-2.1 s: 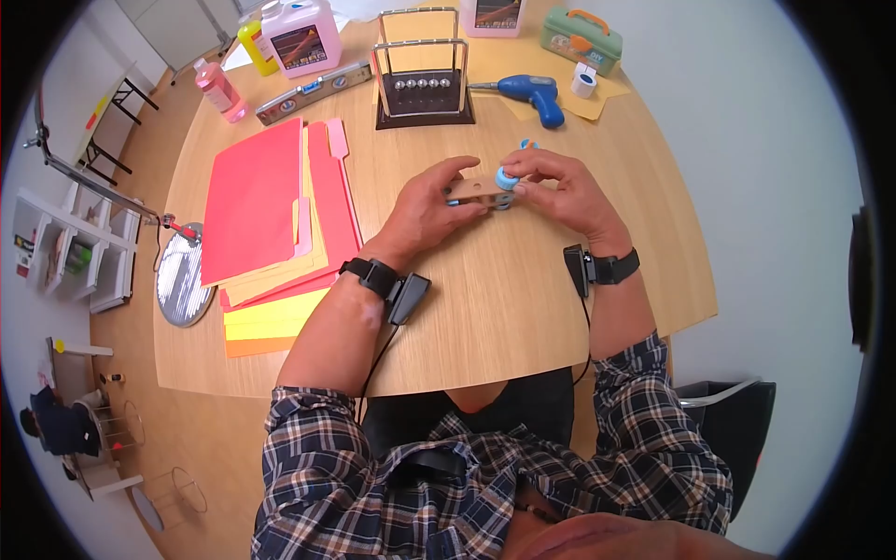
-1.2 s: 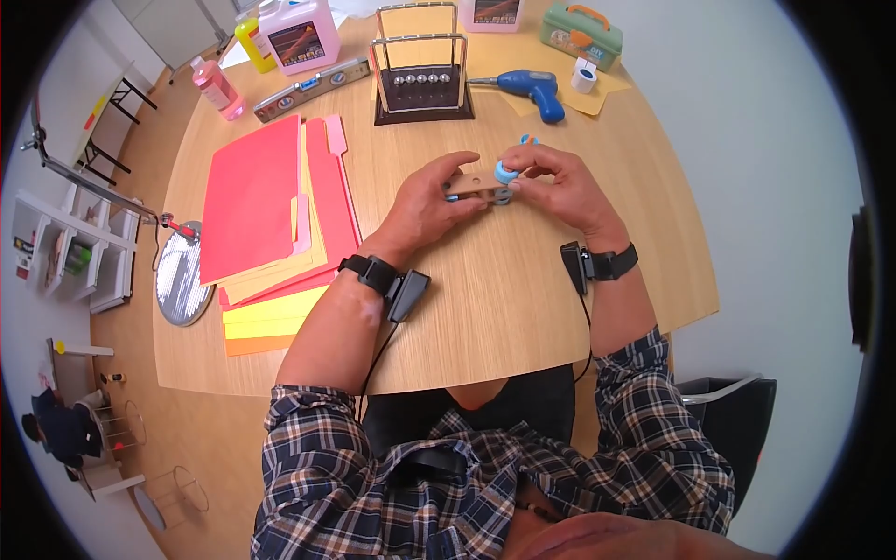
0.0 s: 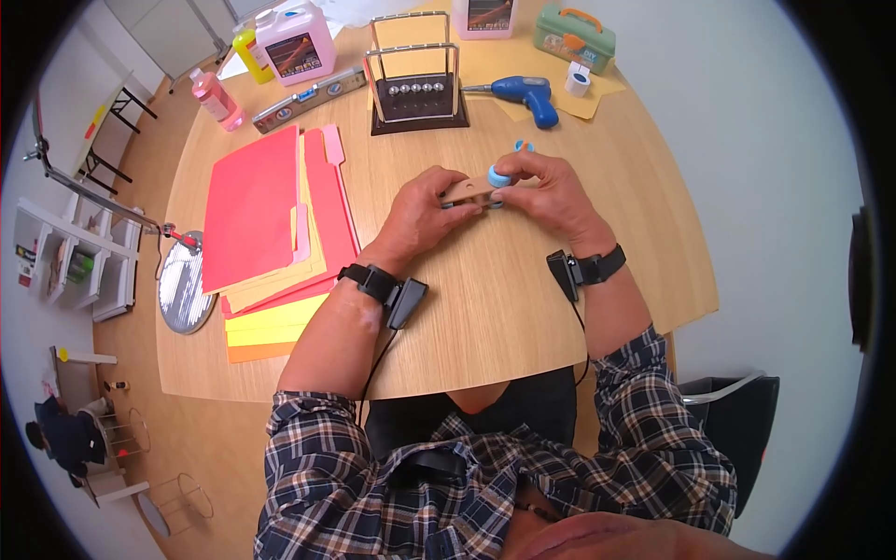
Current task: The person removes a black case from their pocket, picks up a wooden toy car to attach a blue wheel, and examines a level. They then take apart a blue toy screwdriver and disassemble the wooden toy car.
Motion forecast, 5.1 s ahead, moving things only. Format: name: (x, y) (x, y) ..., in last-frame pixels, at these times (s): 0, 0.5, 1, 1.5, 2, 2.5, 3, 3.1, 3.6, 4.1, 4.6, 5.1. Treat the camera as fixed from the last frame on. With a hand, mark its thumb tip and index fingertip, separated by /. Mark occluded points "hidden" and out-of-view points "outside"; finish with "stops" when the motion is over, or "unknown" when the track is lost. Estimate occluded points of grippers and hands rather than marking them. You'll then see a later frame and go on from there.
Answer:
wooden toy car with blue wheels: (472, 193) (473, 192) (471, 192) (469, 192) (467, 194) (470, 211) (469, 207) (467, 204) (456, 207) (460, 207) (450, 202) (457, 206)
left hand: (477, 210)/(467, 185) (478, 210)/(470, 179) (475, 208)/(467, 179) (468, 196)/(465, 175) (420, 149)/(478, 179) (469, 190)/(487, 187) (471, 189)/(480, 173) (469, 184)/(477, 168) (468, 180)/(466, 165) (474, 187)/(466, 165) (460, 176)/(468, 170) (468, 181)/(480, 174)
right hand: (500, 196)/(499, 177) (508, 188)/(501, 171) (502, 191)/(499, 173) (499, 196)/(498, 170) (500, 193)/(500, 166) (501, 196)/(494, 171) (499, 190)/(488, 162) (497, 191)/(488, 162) (488, 186)/(486, 169) (486, 180)/(490, 178) (489, 179)/(494, 164) (485, 187)/(479, 162)

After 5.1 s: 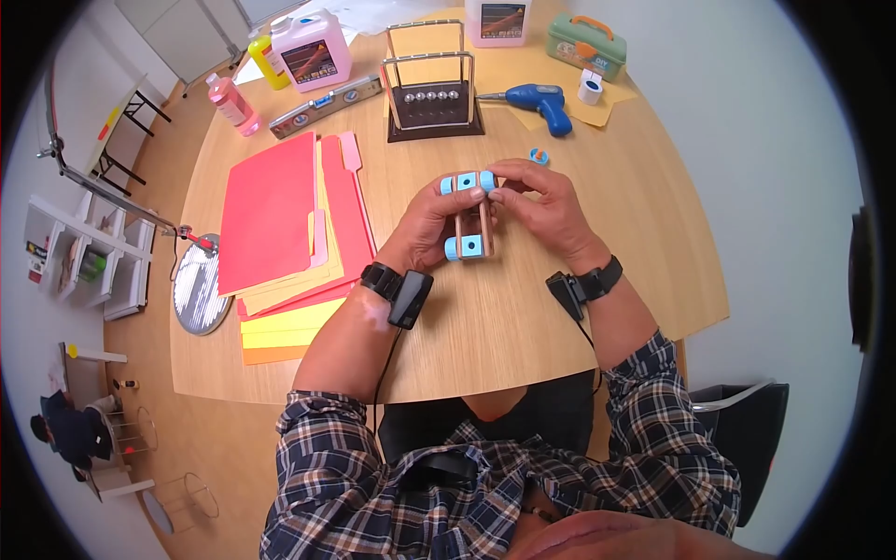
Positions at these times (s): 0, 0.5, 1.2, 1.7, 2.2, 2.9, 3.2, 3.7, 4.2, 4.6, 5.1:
wooden toy car with blue wheels: (470, 214) (469, 216) (471, 215) (474, 212) (461, 206) (471, 209) (467, 213) (467, 215) (472, 216) (472, 214) (444, 190)
left hand: (482, 189)/(493, 183) (478, 183)/(489, 181) (473, 183)/(490, 182) (485, 186)/(486, 171) (465, 176)/(478, 172) (480, 180)/(490, 175) (469, 177)/(483, 177) (463, 173)/(484, 178) (468, 173)/(491, 180) (474, 173)/(487, 181) (428, 156)/(442, 157)
right hand: (498, 195)/(492, 171) (495, 189)/(492, 176) (496, 193)/(493, 179) (493, 183)/(490, 173) (495, 187)/(495, 161) (495, 185)/(491, 173) (491, 186)/(486, 176) (494, 195)/(491, 170) (497, 195)/(491, 176) (495, 191)/(488, 174) (479, 196)/(473, 178)

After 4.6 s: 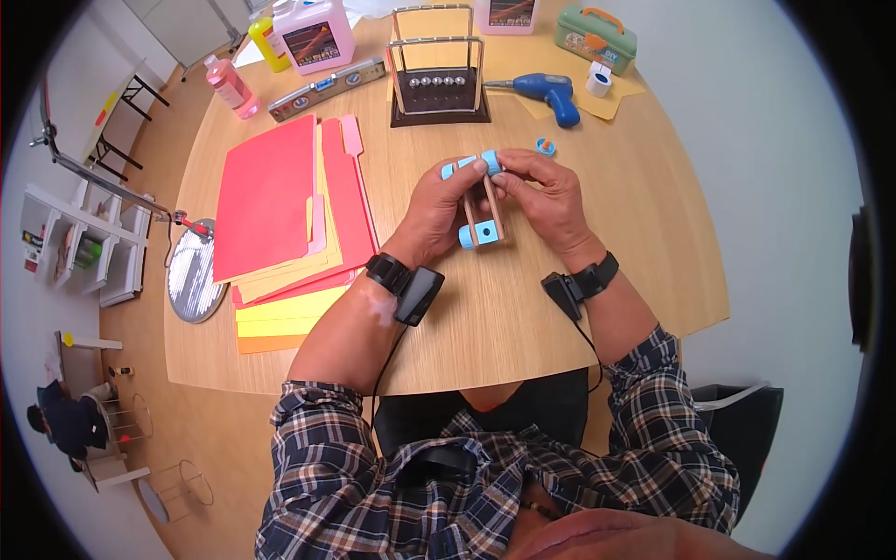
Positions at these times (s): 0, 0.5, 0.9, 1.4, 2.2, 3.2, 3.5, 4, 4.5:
wooden toy car with blue wheels: (477, 202) (449, 176) (442, 182) (450, 196) (469, 199) stops
left hand: (481, 159)/(494, 169) (435, 141)/(449, 142) (409, 159)/(426, 152) (424, 168)/(428, 150) (449, 195)/(441, 172) (436, 214)/(440, 192) (447, 214)/(446, 191) (436, 214)/(441, 192) (440, 213)/(443, 193)
right hand: (502, 179)/(496, 161) (486, 184)/(479, 165) (473, 198)/(473, 200) (479, 207)/(477, 201) (495, 199)/(490, 189) (499, 209)/(496, 189) stops

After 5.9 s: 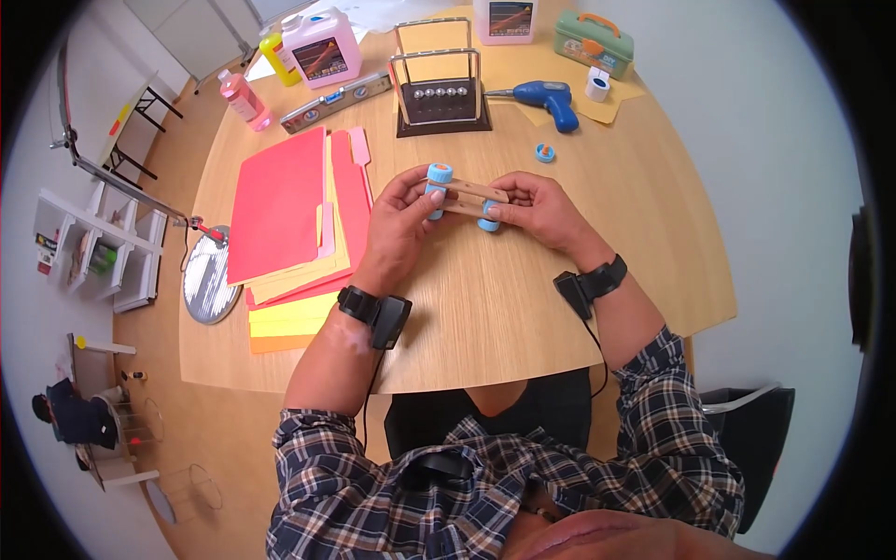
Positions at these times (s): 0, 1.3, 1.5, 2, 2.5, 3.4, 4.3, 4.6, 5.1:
wooden toy car with blue wheels: (465, 199) (460, 201) (457, 196) (443, 190) stops
blue wheel with orange bolt: (545, 153) (545, 153) (545, 153) (545, 153) (545, 153) (546, 156) (493, 208) (485, 205) (479, 195)
left hand: (438, 193)/(436, 169) (481, 226)/(484, 194) (480, 221)/(478, 185) (468, 212)/(461, 173) (469, 216)/(462, 172) (470, 209)/(463, 173) (466, 195)/(462, 169) (462, 190)/(463, 169) (452, 185)/(460, 171)
right hand: (490, 210)/(486, 193) (500, 183)/(494, 159) (499, 186)/(490, 163) (512, 180)/(507, 167) (555, 152)/(561, 140) (540, 162)/(546, 148) (498, 221)/(485, 185) (489, 219)/(485, 188) (488, 207)/(481, 187)

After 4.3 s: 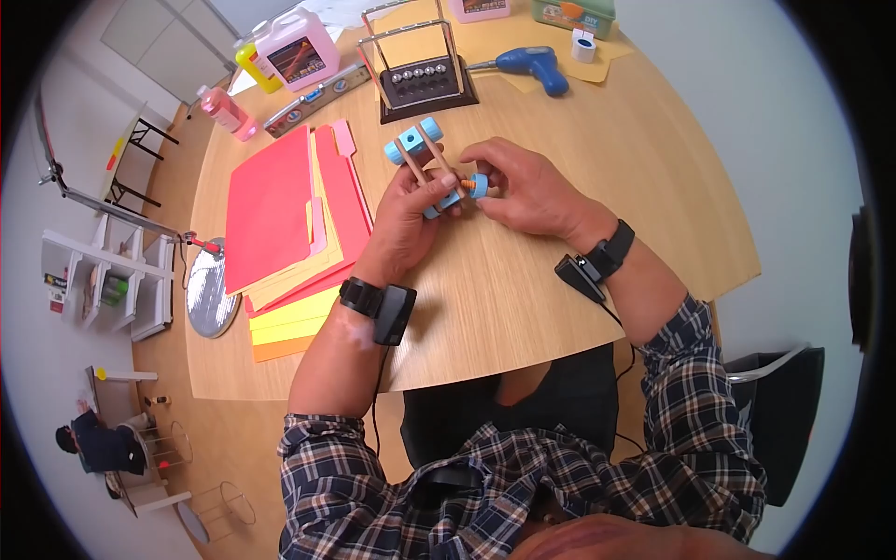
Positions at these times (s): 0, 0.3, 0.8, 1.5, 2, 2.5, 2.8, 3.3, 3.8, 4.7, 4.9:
blue wheel with orange bolt: (477, 185) (466, 182) (456, 172) (454, 168) (446, 170) (452, 168) (459, 172) (446, 176) (457, 175) (446, 172) (452, 175)
left hand: (448, 175)/(444, 149) (444, 171)/(445, 149) (432, 166)/(440, 151) (441, 167)/(431, 144) (427, 164)/(432, 153) (431, 162)/(436, 147) (448, 169)/(435, 144) (432, 164)/(444, 163) (449, 169)/(445, 156) (437, 164)/(438, 152) (448, 169)/(434, 156)
right hand: (489, 200)/(468, 163) (478, 198)/(468, 165) (474, 185)/(464, 165) (469, 174)/(467, 168) (465, 179)/(458, 170) (471, 178)/(464, 169) (468, 178)/(470, 180) (468, 184)/(458, 171) (468, 180)/(470, 184) stops

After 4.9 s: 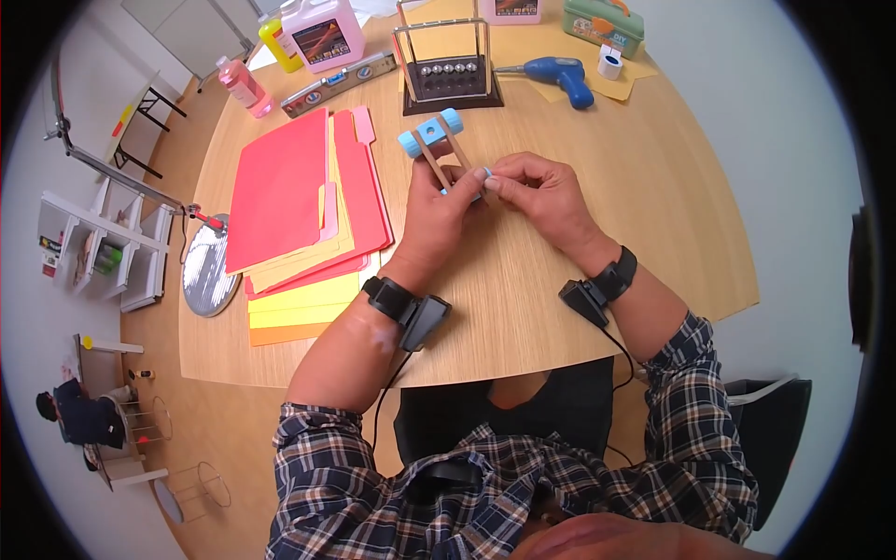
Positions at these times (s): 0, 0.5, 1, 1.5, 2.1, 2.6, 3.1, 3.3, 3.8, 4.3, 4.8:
wooden toy car with blue wheels: (447, 157) (453, 169) (446, 157) (453, 171) (444, 167) (445, 165) (441, 164) (445, 165) (453, 163) (450, 168) (469, 179)
left hand: (476, 168)/(462, 153) (454, 162)/(476, 163) (474, 170)/(455, 146) (456, 163)/(473, 167) (456, 164)/(465, 157) (456, 164)/(470, 159) (448, 160)/(458, 159) (446, 159)/(465, 160) (468, 170)/(459, 154) (443, 161)/(470, 160) (456, 168)/(489, 191)
right hand: (494, 185)/(489, 180) (498, 190)/(485, 171) (493, 189)/(486, 178) (496, 193)/(486, 173) (492, 195)/(484, 174) (496, 190)/(489, 178) (492, 197)/(484, 177) (494, 195)/(485, 172) (494, 192)/(491, 192) (497, 197)/(491, 173) (498, 205)/(489, 180)

